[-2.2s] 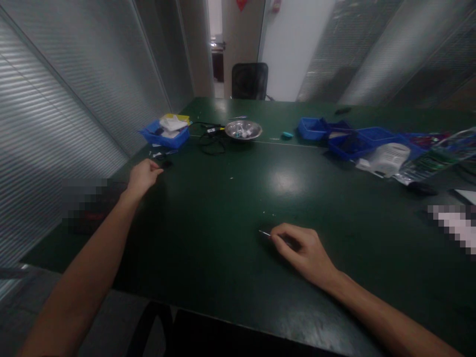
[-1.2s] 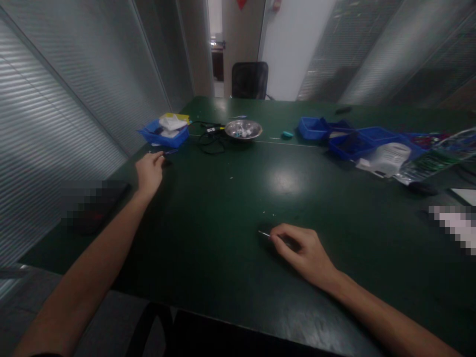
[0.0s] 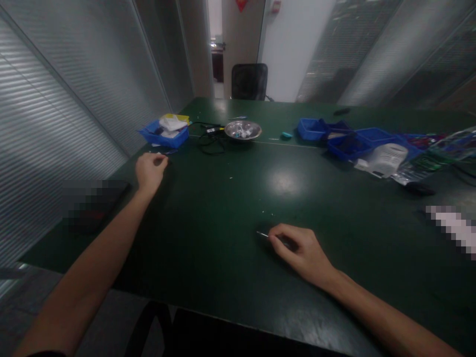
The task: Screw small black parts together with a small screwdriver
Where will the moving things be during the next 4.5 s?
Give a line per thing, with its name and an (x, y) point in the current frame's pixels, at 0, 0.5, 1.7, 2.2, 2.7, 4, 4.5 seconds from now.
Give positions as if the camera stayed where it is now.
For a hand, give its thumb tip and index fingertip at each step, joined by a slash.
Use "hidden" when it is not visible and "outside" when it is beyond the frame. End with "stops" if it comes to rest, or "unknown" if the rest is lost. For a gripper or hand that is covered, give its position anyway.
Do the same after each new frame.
small black plastic part: (168, 164) (168, 164) (168, 164) (169, 164) (166, 164) (246, 230) (249, 237)
left hand: (177, 165)/(176, 164) (172, 163)/(173, 161) (177, 169)/(176, 167) (178, 170)/(176, 166) (178, 170)/(179, 167) (259, 245)/(267, 241) (259, 252)/(263, 247)

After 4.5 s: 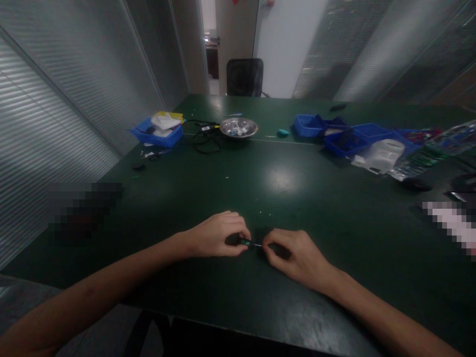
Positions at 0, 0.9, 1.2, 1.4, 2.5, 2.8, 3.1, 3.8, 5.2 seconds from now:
small screwdriver: (263, 245) (267, 234) (267, 234) (266, 235) (266, 235) (265, 236) (266, 236) (266, 236) (268, 246)
small black plastic part: (245, 241) (244, 250) (218, 215) (181, 175) (168, 167) (168, 167) (168, 167) (170, 168) (250, 243)
left hand: (256, 256)/(259, 250) (251, 260)/(263, 259) (221, 223)/(231, 222) (189, 185)/(192, 179) (169, 175)/(165, 172) (175, 172)/(173, 167) (179, 172)/(177, 168) (182, 174)/(180, 170) (260, 257)/(265, 250)
right hand: (281, 256)/(277, 259) (283, 243)/(280, 249) (283, 244)/(280, 249) (283, 244)/(280, 249) (283, 244)/(280, 250) (283, 245)/(280, 251) (283, 245)/(280, 251) (283, 245)/(280, 251) (286, 256)/(284, 259)

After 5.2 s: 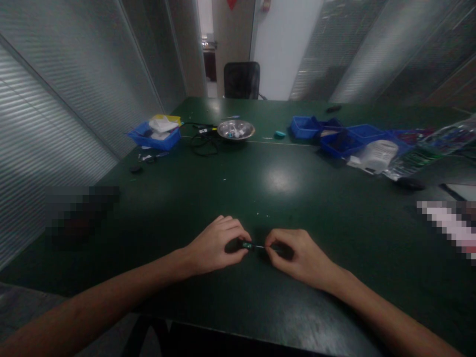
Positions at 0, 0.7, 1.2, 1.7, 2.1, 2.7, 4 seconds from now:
small screwdriver: (265, 248) (265, 248) (261, 249) (263, 248) (262, 241) (265, 247) (254, 246)
right hand: (283, 258)/(281, 260) (282, 258)/(281, 262) (278, 258)/(274, 261) (282, 257)/(279, 261) (278, 249)/(275, 252) (283, 256)/(279, 260) (272, 254)/(268, 257)

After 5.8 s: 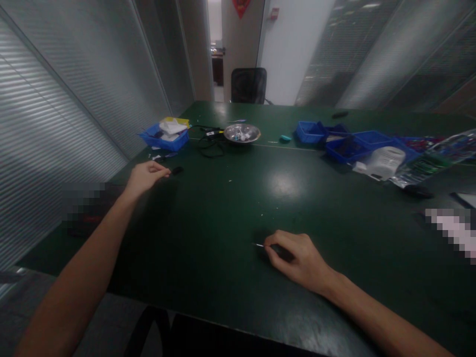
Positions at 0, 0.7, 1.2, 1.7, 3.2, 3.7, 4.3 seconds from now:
small black plastic part: (176, 171) (176, 171) (176, 171) (179, 170) (248, 239) stops

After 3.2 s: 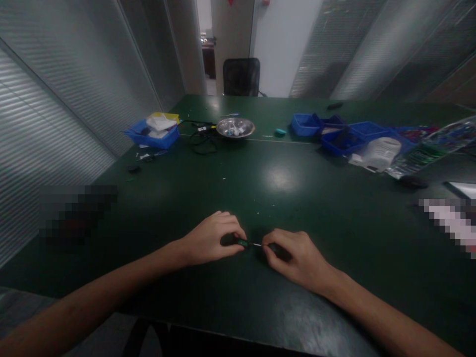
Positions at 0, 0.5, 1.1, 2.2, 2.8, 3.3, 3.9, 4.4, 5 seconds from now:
small screwdriver: (262, 245) (261, 248) (259, 248) (268, 236) stops
small black plastic part: (242, 242) (244, 244) (243, 244) (179, 182) (157, 173) stops
left hand: (254, 256)/(256, 249) (256, 258)/(256, 252) (256, 258)/(256, 252) (192, 191)/(193, 186) (165, 185)/(162, 179) (156, 176)/(155, 175) (160, 172)/(158, 168) (157, 172)/(159, 170) (170, 175)/(171, 172)
right hand: (279, 255)/(276, 257) (279, 256)/(275, 260) (278, 254)/(275, 259) (286, 243)/(283, 248) stops

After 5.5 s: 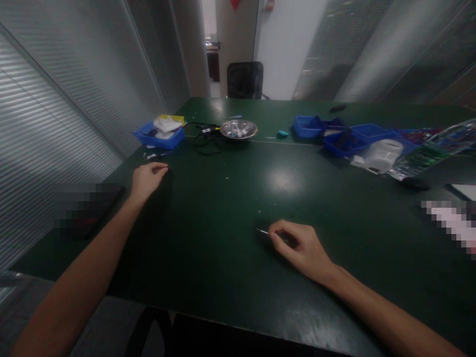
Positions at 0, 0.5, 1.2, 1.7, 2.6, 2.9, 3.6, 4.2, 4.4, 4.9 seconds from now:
small screwdriver: (268, 233) (268, 233) (268, 233) (267, 234) (268, 234) (267, 233) (265, 243) (262, 244) (261, 243) (266, 237)
small black plastic part: (167, 172) (167, 172) (168, 171) (168, 172) (165, 172) (190, 177) (246, 237) (247, 241) (247, 240) (241, 245)
left hand: (178, 176)/(178, 173) (178, 177)/(178, 174) (178, 177)/(178, 176) (178, 177)/(178, 177) (178, 179)/(177, 176) (205, 186)/(205, 182) (256, 252)/(262, 245) (258, 255)/(262, 249) (258, 256)/(261, 249) (246, 256)/(258, 255)
right hand: (285, 240)/(283, 246) (285, 241)/(282, 246) (285, 241)/(282, 246) (285, 242)/(282, 247) (285, 242)/(283, 248) (284, 241)/(282, 247) (282, 252)/(278, 254) (280, 254)/(276, 256) (277, 251)/(275, 255) (282, 243)/(280, 249)

